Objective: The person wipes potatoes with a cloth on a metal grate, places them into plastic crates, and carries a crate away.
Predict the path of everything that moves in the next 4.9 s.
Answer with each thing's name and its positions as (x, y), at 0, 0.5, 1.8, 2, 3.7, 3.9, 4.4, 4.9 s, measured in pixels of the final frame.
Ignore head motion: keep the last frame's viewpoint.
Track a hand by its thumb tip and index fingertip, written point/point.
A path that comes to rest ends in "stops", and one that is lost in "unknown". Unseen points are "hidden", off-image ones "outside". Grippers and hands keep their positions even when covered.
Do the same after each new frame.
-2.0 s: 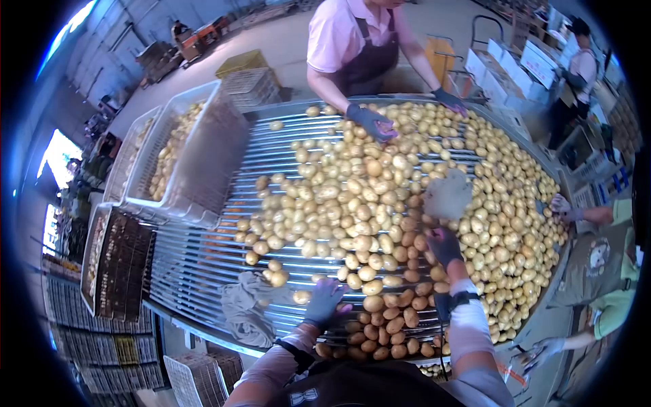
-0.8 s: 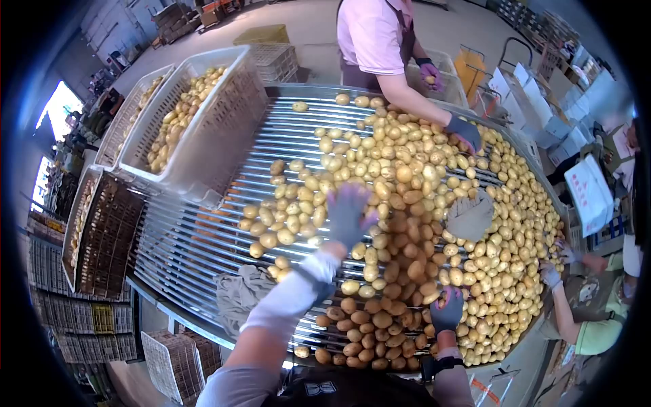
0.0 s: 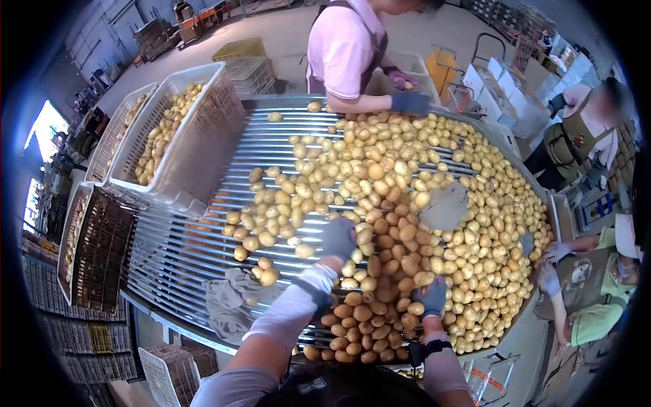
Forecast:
large gray cloth: (234, 303) (234, 303) (234, 303) (234, 303) (346, 325) (341, 323) (352, 317) (356, 333)
left hand: (351, 228)/(352, 223) (342, 277)/(339, 263) (251, 280)/(238, 265) (230, 284)/(211, 273) (321, 341)/(319, 319) (315, 327)/(309, 312) (267, 323)/(265, 297) (373, 406)/(392, 400)
right hand: (418, 284)/(431, 275) (435, 292)/(445, 279) outside outside (453, 331)/(473, 325) (404, 337)/(411, 321) (463, 358)/(462, 349) (380, 349)/(379, 337)

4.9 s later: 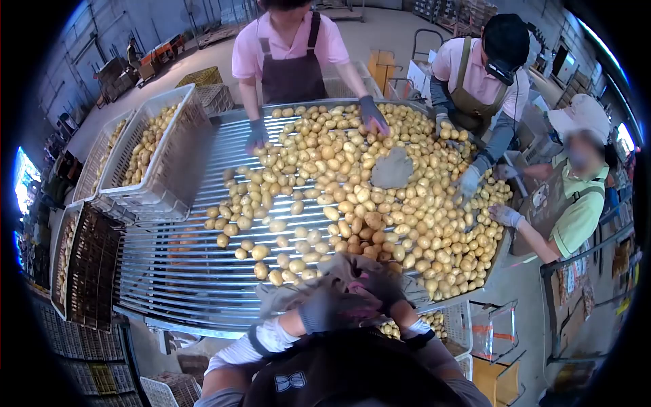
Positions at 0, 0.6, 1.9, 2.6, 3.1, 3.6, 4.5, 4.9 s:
large gray cloth: (336, 285) (370, 262) (344, 268) (356, 272) (367, 271) (363, 265) (369, 264) (339, 270)
yellow potato: hidden hidden (378, 270) (418, 292) (433, 346) (418, 399) hidden hidden
left hand: (360, 321)/(375, 306) (287, 254)/(287, 244) (306, 253)/(306, 239) (308, 255)/(310, 241) (313, 258)/(313, 242) (311, 256)/(311, 241) (309, 259)/(307, 242) (263, 262)/(263, 252)
right hand: (359, 286)/(355, 276) (464, 244)/(483, 242) (382, 277)/(382, 257) (422, 302)/(429, 278) (449, 340)/(441, 335) (432, 404)/(432, 393) (437, 392)/(437, 389) (400, 256)/(406, 244)

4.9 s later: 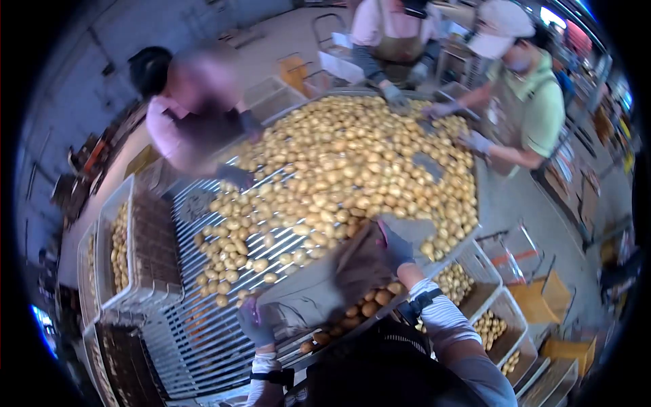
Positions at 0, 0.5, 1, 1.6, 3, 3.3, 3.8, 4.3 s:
large gray cloth: (328, 280) (319, 232) (335, 192) (334, 197) (333, 200) (330, 197) (341, 194) (338, 202)
left hand: (257, 305)/(253, 296) (235, 223)/(230, 221) (300, 164)/(294, 155) (329, 217)/(326, 213) (319, 218)/(310, 215) (321, 208)/(314, 211) (314, 222)/(308, 221) (306, 240)/(304, 244)
right hand: (379, 239)/(380, 225) (392, 173)/(395, 175) (365, 131)/(368, 117) (324, 204)/(316, 184) (315, 183)/(306, 169) (314, 189)/(310, 168) (315, 201)/(311, 182) (335, 213)/(335, 207)

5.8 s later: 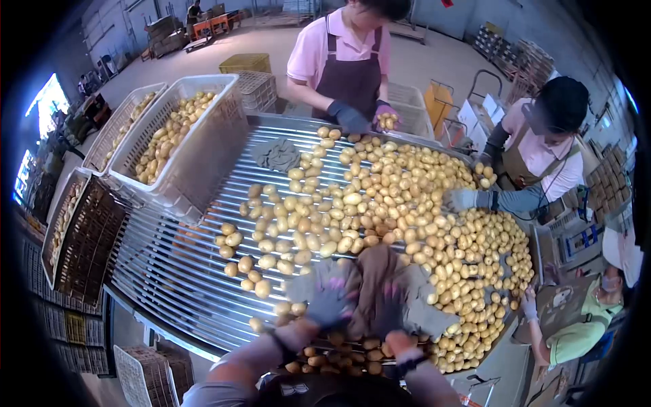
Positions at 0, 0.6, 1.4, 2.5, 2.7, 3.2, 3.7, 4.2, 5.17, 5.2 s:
large gray cloth: (371, 292) (352, 306) (381, 314) (353, 311) (353, 306) (358, 312) (363, 316) (274, 342) (312, 245) (317, 245)
yellow potato: hidden hidden hidden (434, 384) outside hidden hidden hidden hidden hidden
left hand: (351, 311)/(356, 287) (341, 328)/(347, 307) (342, 332)/(347, 310) (296, 334)/(288, 321) (294, 326)/(286, 312) (300, 338)/(296, 318) (291, 329)/(286, 317) (168, 333)/(175, 323) (344, 244)/(348, 230) (351, 247)/(355, 232)
right hand: (372, 306)/(381, 285) (376, 230)/(380, 218) (431, 393)/(449, 392) (426, 382)/(442, 382) (433, 404)/(442, 406) outside outside (357, 327)/(359, 313) (332, 299)/(337, 299) (343, 301)/(348, 301)

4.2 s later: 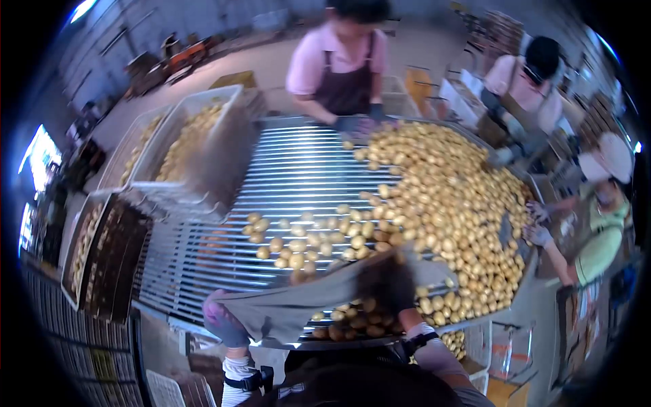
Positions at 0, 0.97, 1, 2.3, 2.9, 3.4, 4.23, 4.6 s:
large gray cloth: (315, 295) (332, 212) (336, 211) (358, 287) (452, 239) (405, 248) (350, 266) (353, 261)
left hand: (214, 298)/(219, 291) (359, 208)/(360, 194) (366, 208)/(367, 195) (365, 308)/(369, 279) (444, 241)/(449, 226) (370, 255)/(367, 246) (313, 250)/(309, 239) (324, 246)/(320, 233)
right hand: (387, 277)/(385, 262) (359, 252)/(364, 251) (370, 251)/(374, 251) (402, 295)/(404, 294) (474, 239)/(476, 238) (436, 264)/(435, 257) (404, 206)/(404, 194) (386, 199)/(382, 190)

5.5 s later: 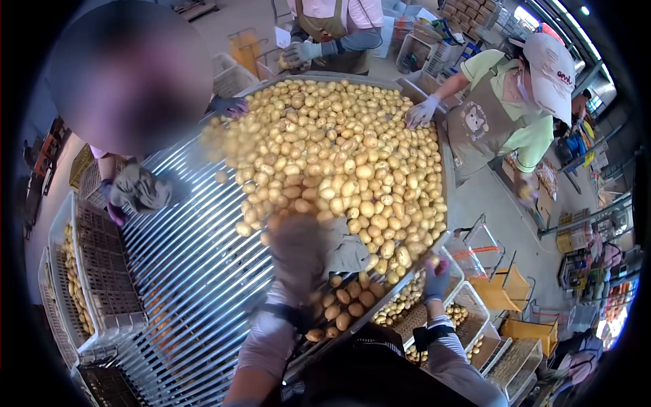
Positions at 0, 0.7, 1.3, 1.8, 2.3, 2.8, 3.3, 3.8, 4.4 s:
large gray cloth: (315, 249) (262, 330) (328, 262) (261, 272) (286, 222) (317, 264) (325, 289) (304, 330) (243, 373)
left hand: (315, 233)/(315, 223) (289, 350)/(278, 331) (375, 240)/(370, 221) (254, 259)/(253, 253) (284, 200)/(276, 192) (370, 256)/(373, 240) (324, 306)/(322, 293) (215, 380)/(208, 369) outside
right hand: (426, 261)/(436, 254) (413, 248)/(428, 244) (413, 249)/(427, 244) (413, 248)/(426, 244) (413, 249)/(427, 244) (412, 251)/(423, 246) (364, 275)/(373, 255) (304, 308)/(308, 300) (93, 366)/(82, 351)

